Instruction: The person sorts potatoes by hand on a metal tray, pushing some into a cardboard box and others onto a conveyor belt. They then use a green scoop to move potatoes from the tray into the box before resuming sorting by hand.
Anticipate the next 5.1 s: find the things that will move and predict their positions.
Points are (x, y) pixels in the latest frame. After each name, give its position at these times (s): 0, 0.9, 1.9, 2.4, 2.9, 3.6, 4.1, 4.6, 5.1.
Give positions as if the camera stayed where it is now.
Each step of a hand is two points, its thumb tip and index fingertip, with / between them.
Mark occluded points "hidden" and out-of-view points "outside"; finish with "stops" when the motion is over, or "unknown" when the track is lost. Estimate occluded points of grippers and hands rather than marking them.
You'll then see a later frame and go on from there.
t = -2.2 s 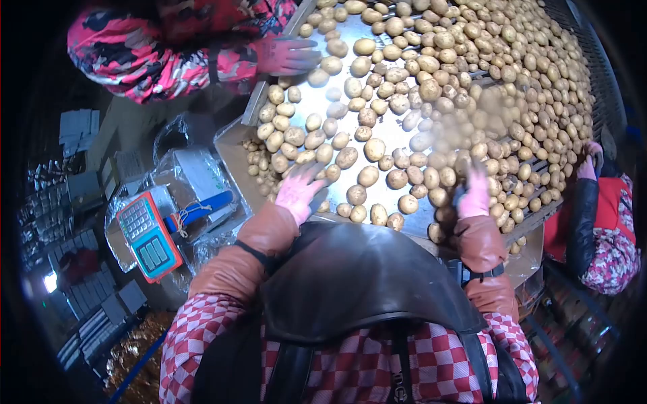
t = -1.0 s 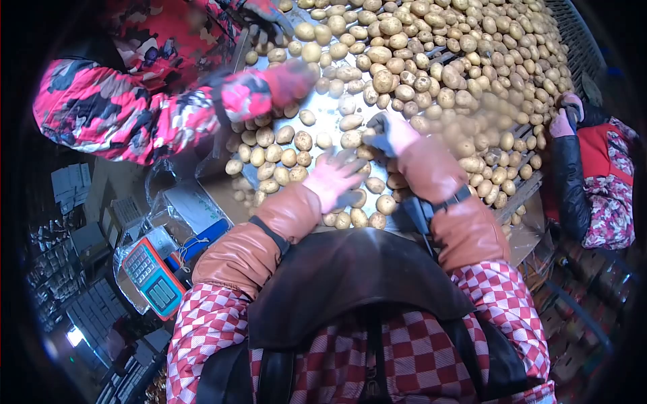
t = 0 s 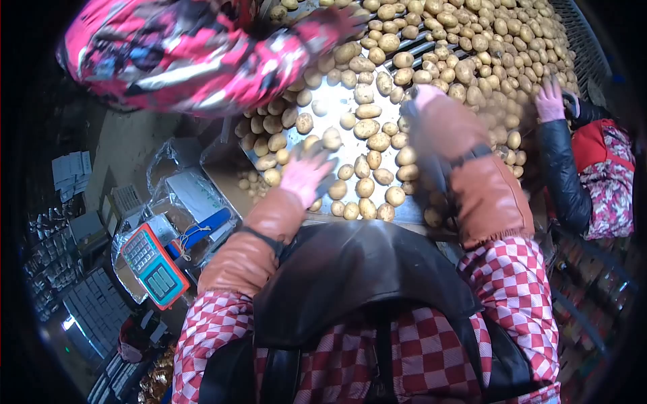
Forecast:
handful of small potatoes: hidden (430, 201) (422, 208) (454, 223) (487, 288) (483, 331) hidden hidden hidden
left hand: (336, 180)/(339, 160) (345, 109)/(349, 90) (397, 149)/(401, 135) (432, 212)/(435, 189) (443, 173)/(439, 156) (450, 215)/(461, 206) (381, 197)/(399, 183) (385, 192)/(392, 177) (337, 196)/(343, 183)
right hand: (409, 114)/(414, 103) (433, 179)/(420, 178) (433, 191)/(413, 181) (459, 207)/(442, 192) (486, 274)/(475, 270) (487, 273)/(477, 254) (474, 297)/(471, 292) (461, 290)/(458, 281) (401, 180)/(405, 163)

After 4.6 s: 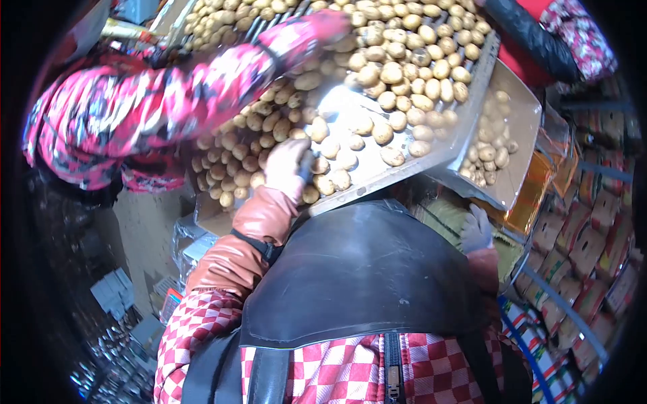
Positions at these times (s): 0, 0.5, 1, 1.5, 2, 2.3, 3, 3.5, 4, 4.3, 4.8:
handful of large potatoes: hidden hidden (353, 131) (354, 149) hidden hidden hidden hidden hidden hidden hidden
left hand: (315, 159)/(312, 142) (284, 187)/(280, 173) (280, 145)/(273, 133) (331, 117)/(327, 107) (307, 160)/(295, 135) (297, 175)/(288, 152) (235, 133)/(216, 127) (282, 179)/(263, 160) (285, 182)/(278, 162) (270, 176)/(259, 159) (300, 184)/(284, 161)
right hand: (480, 216)/(473, 208) (324, 140)/(324, 125) (364, 122)/(356, 113) (357, 140)/(346, 130) (473, 120)/(481, 104) (369, 83)/(383, 60) (319, 123)/(314, 117) (317, 121)/(313, 111) (302, 171)/(290, 159) (350, 139)/(352, 119) (329, 72)/(313, 60)

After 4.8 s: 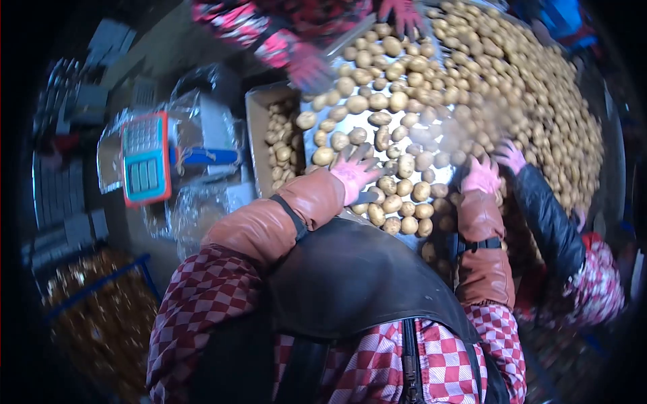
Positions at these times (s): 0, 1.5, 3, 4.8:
plastic-lined cardboard box of potatoes: (280, 136) (280, 136) (254, 144) (266, 137)
left hand: (376, 196)/(387, 170) (271, 161)/(266, 147) (257, 171)/(257, 173) (296, 180)/(302, 168)
right hand: (475, 172)/(479, 153) (432, 290)/(429, 289) (334, 205)/(337, 194) (337, 207)/(341, 206)

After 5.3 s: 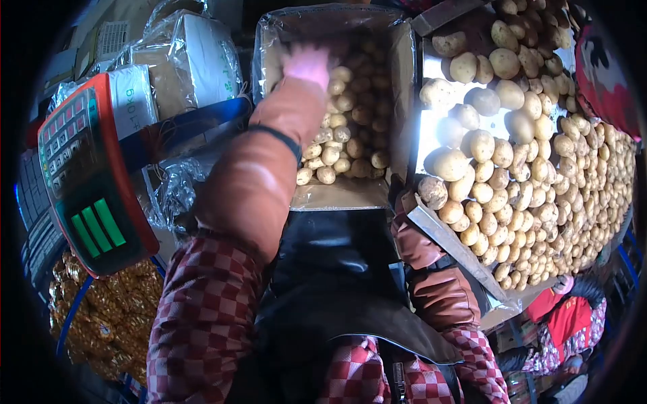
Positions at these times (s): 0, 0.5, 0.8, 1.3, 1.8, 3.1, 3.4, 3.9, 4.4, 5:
plastic-lined cardboard box of potatoes: (339, 109) (335, 109) (338, 111) (339, 113) (343, 122) (326, 111) stops
small pale potato: hidden hidden hidden hidden hidden hidden hidden hidden (344, 158) (389, 246)
left hand: (339, 71)/(336, 59) (331, 161)/(342, 136) (362, 122)/(360, 109) (301, 104)/(312, 102) (358, 99)/(357, 90) (280, 145)/(267, 143) (291, 159)/(301, 133) (340, 140)/(337, 125) (345, 152)/(346, 154) (387, 217)/(396, 214)
right hand: (420, 211)/(425, 210) (423, 270)/(417, 255) (389, 259)/(393, 248) (422, 212)/(425, 205) (421, 219)/(425, 212) (387, 180)/(389, 170) (391, 190)/(395, 181) (392, 228)/(395, 216) (370, 205)/(366, 193) (402, 243)/(385, 246)

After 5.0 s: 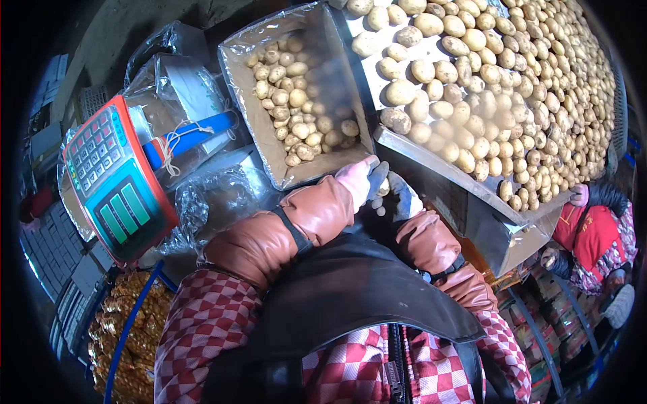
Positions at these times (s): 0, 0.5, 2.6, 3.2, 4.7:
small pale potato: (382, 187) (432, 200) hidden hidden hidden
left hand: (372, 162)/(381, 161) (397, 179)/(399, 166) (301, 98)/(299, 87) (309, 97)/(303, 90) (481, 90)/(472, 70)
right hand: (391, 178)/(377, 185) (451, 203)/(433, 186) (432, 205)/(430, 197) (423, 204)/(422, 196) (524, 124)/(529, 113)

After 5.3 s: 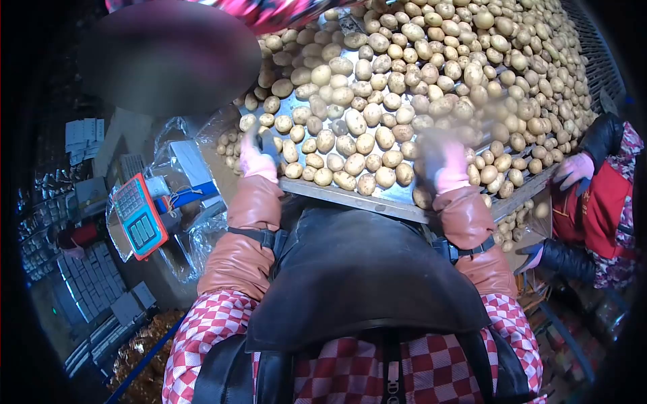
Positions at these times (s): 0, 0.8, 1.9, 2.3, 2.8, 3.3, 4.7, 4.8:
left hand: (273, 133)/(261, 122) (264, 130)/(252, 121) (255, 148)/(266, 145) (269, 179)/(271, 179) (266, 147)/(251, 134) (252, 131)/(238, 122) (293, 162)/(288, 145) (291, 160)/(288, 140)
right hand: (430, 146)/(427, 131) (379, 168)/(379, 151) (308, 147)/(314, 137) (316, 149)/(312, 145) (259, 124)/(251, 121) (288, 136)/(279, 130) (273, 116)/(265, 113) (262, 115)/(252, 111)

